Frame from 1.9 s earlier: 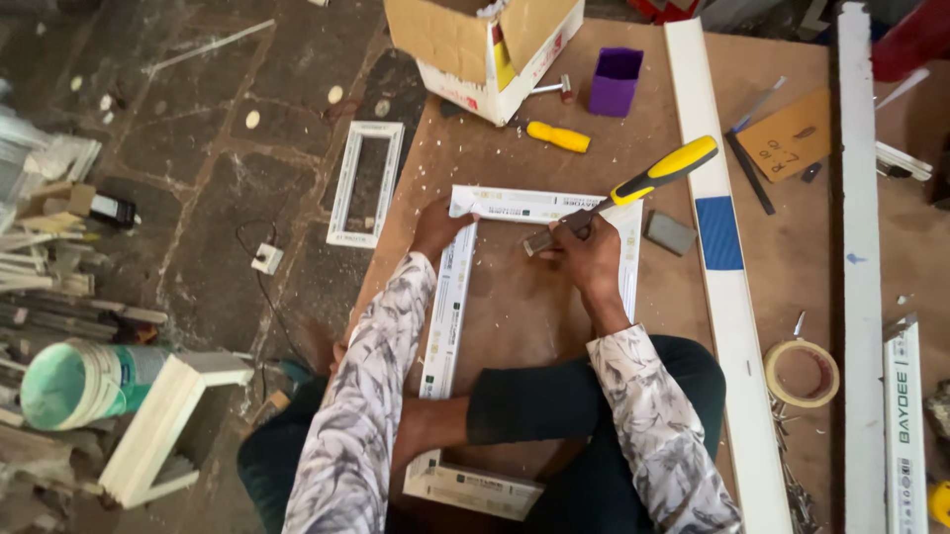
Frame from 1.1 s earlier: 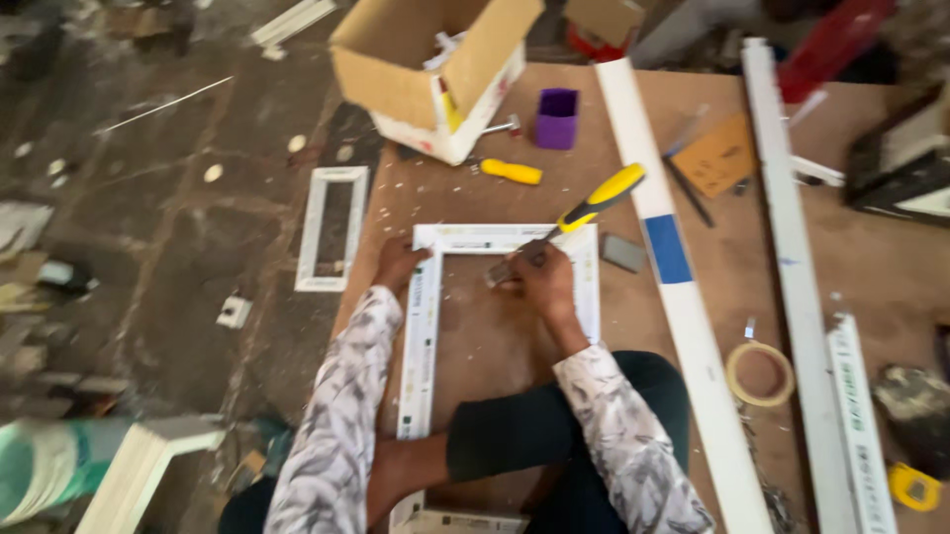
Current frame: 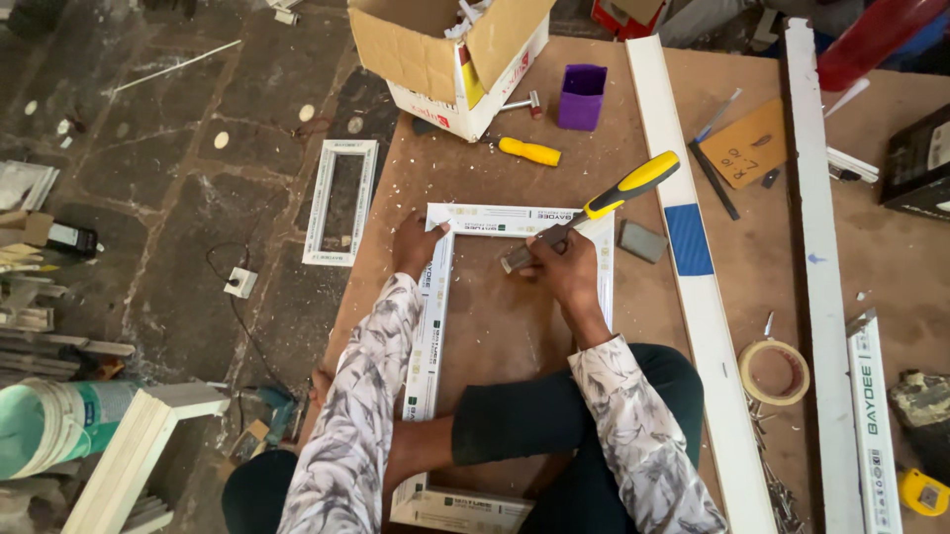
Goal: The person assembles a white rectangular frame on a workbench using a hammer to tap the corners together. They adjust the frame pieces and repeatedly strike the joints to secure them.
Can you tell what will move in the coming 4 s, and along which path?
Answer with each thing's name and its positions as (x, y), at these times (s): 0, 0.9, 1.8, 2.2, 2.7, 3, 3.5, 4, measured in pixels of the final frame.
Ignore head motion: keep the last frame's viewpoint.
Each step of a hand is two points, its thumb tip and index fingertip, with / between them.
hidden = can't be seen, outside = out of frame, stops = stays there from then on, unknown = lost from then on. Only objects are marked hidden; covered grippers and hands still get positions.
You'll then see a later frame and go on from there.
chisel with yellow and black handle: (591, 211) (617, 194) (563, 225) (535, 254) (547, 323) (539, 287) (549, 256) (546, 262)
white rectangular PVC frame: (505, 360) (529, 347) (532, 349) (532, 349) (532, 349) (532, 349) (530, 344) (534, 336)
left hand: (451, 221)/(433, 213) (471, 214)/(447, 200) (448, 274)/(455, 270) (499, 294)/(503, 295) (485, 323)/(494, 326) (399, 292)/(408, 290) (476, 257)/(451, 239) (488, 245)/(482, 219)
right hand: (533, 239)/(539, 245) (558, 223)/(562, 226) (520, 261)/(522, 265) (493, 292)/(498, 299) (576, 337)/(577, 315) (538, 301)/(544, 280) (556, 276)/(572, 265) (560, 284)/(559, 252)

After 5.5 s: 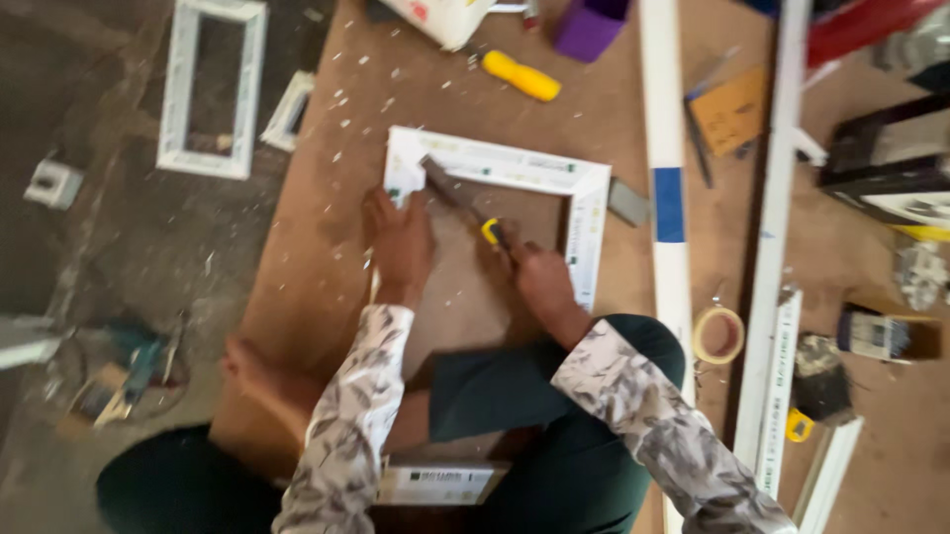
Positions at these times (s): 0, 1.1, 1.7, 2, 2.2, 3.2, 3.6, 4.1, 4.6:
chisel with yellow and black handle: (487, 228) (410, 146) (482, 214) (475, 210) (474, 214) (441, 165) (484, 221) (479, 219) (462, 194)
left hand: (422, 213)/(416, 194) (425, 211)/(415, 190) (427, 195)/(408, 183) stops
right hand: (498, 251)/(504, 222) (431, 170)/(433, 149) (499, 236)/(500, 203) (494, 233)/(496, 201) (494, 237)/(494, 204) (458, 177)/(457, 151) (503, 241)/(505, 210) (497, 237)/(498, 205) (482, 214)/(483, 183)

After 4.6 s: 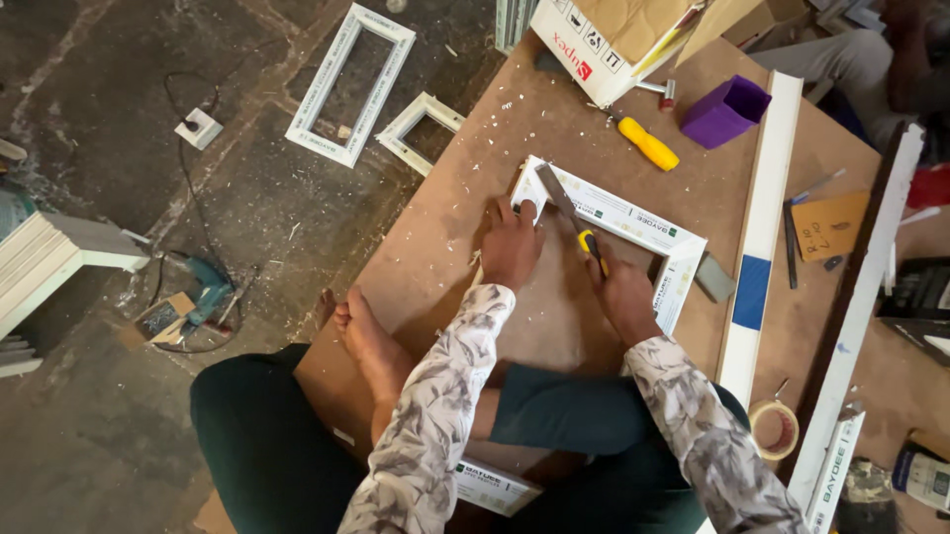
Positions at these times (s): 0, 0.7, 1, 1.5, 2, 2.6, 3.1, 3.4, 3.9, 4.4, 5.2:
chisel with yellow and black handle: (582, 236) (619, 216) (644, 293) (727, 286) (746, 311) (720, 318) (716, 338) (731, 342) stops
white rectangular PVC frame: (558, 337) (564, 341) (554, 344) (555, 342) (555, 342) (555, 342) (555, 335) (562, 323) (584, 291) (742, 226) (549, 318)
left hand: (540, 231)/(527, 209) (534, 237)/(529, 184) (534, 227)/(539, 163) (494, 289)/(519, 255) (349, 433)/(350, 416) (418, 457)/(396, 445) (400, 452)/(405, 438) (402, 433)/(417, 416) (415, 420)/(412, 410) (420, 407)/(415, 398) (512, 487)/(538, 443)
right hand: (587, 258)/(594, 232) (613, 233)/(607, 230) (633, 312)/(634, 297) (700, 288)/(695, 281) (729, 316)/(745, 314) (708, 318)/(716, 311) (707, 291)/(719, 279) (586, 244)/(617, 190) (633, 232)/(679, 171) (920, 264)/outside (664, 450)/(693, 444)

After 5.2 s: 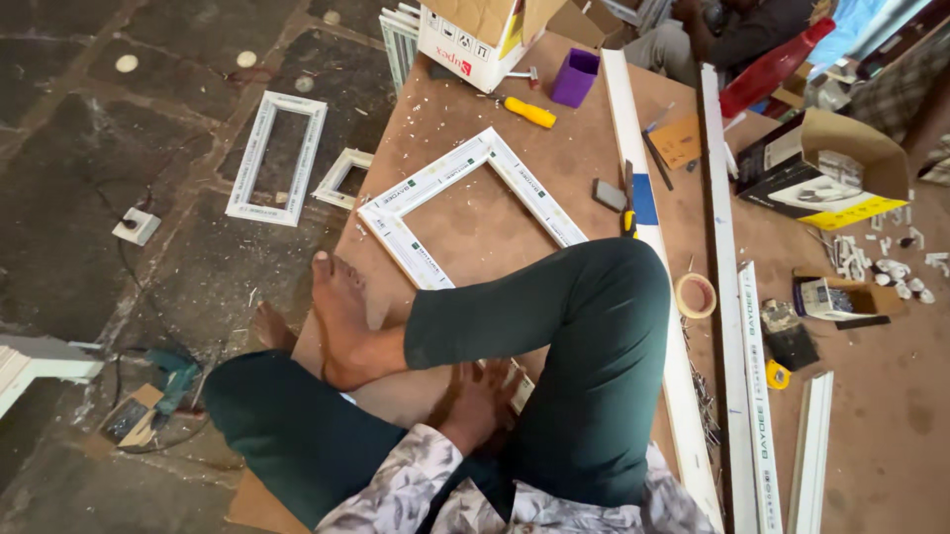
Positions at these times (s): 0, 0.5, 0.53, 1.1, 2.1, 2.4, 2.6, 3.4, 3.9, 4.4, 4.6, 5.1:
chisel with yellow and black handle: (628, 215) (628, 215) (628, 215) (628, 215) (628, 215) (627, 207) (638, 205) (766, 247) (604, 192) (475, 234) (461, 231) (481, 252)
white rectangular PVC frame: (502, 274) (511, 272) (511, 272) (509, 309) (517, 315) (517, 314) (520, 313) (495, 302) (500, 298) (505, 290) stops
left hand: (514, 417)/(524, 370) (517, 396)/(533, 375) (514, 382)/(526, 360) (518, 408)/(529, 395) (501, 406)/(515, 383) (502, 407)/(515, 380) (498, 410)/(517, 383) (475, 394)/(492, 364) (494, 398)/(518, 368) (412, 272)/(409, 259) (402, 268)/(412, 274) (442, 287)/(434, 277)
right hand: (628, 347)/(649, 335) (608, 357)/(624, 346) (609, 358)/(625, 347) (629, 366)/(640, 354) (627, 247)/(643, 242) (609, 239)/(628, 238) (631, 228)/(642, 219) (758, 297)/(781, 283) (631, 252)/(640, 226) (537, 250)/(514, 244) (536, 255)/(505, 244) (463, 277)/(457, 272)

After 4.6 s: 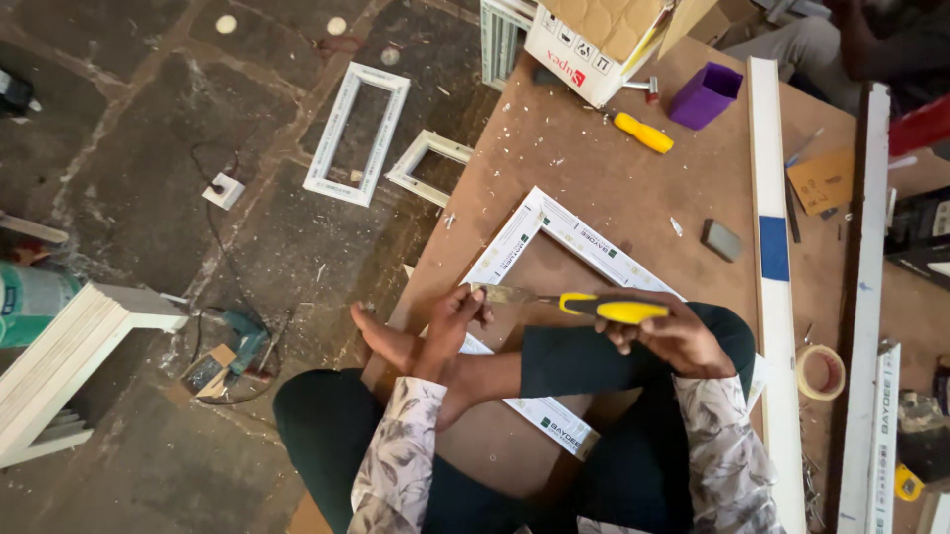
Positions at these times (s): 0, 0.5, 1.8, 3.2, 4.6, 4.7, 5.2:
chisel with yellow and black handle: (568, 301) (600, 326) (578, 160) (645, 256) (606, 176) (604, 169) (599, 170)
left hand: (480, 291)/(489, 297) (520, 320)/(512, 305) (517, 303)/(504, 293) (540, 222)/(520, 215) (487, 222)/(485, 204) (491, 221)/(490, 209) (503, 218)/(499, 214)
right hand: (643, 321)/(604, 295) (547, 317)/(540, 309) (535, 178)/(536, 187) (590, 257)/(592, 252) (557, 184)/(551, 189) (553, 178)/(549, 185) (549, 184)/(548, 195)

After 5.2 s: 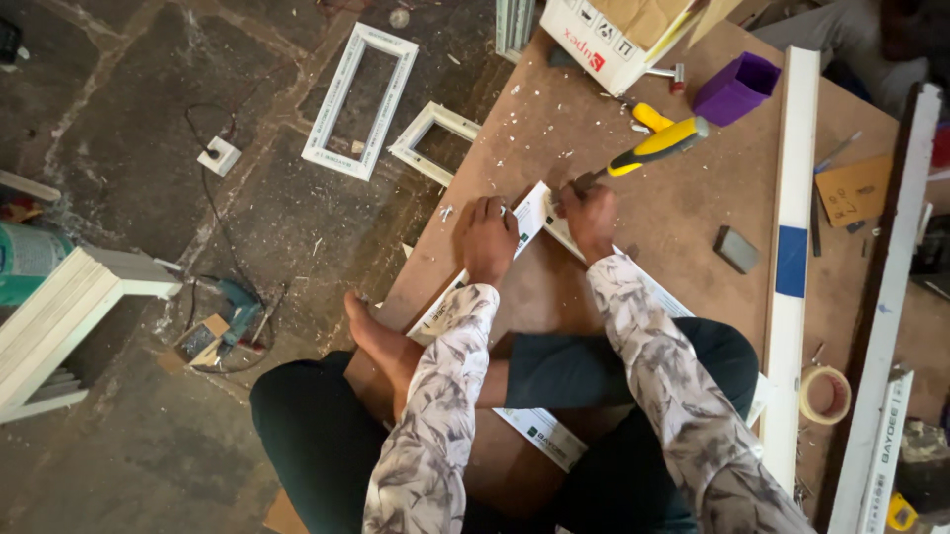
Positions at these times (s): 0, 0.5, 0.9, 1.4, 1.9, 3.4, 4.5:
chisel with yellow and black handle: (615, 168) (668, 278) (668, 280) (663, 282) (665, 281) (652, 288) (650, 284)
left hand: (507, 210)/(503, 205) (539, 215)/(527, 208) (531, 207)/(519, 207) (528, 207)/(518, 207) (513, 191)/(506, 188) (519, 222)/(512, 221) (526, 220)/(518, 214)
right hand: (558, 178)/(557, 189) (603, 275)/(602, 271) (604, 274)/(602, 271) (600, 275)/(596, 272) (603, 273)/(597, 272) (593, 271)/(592, 266) (593, 268)/(593, 261)

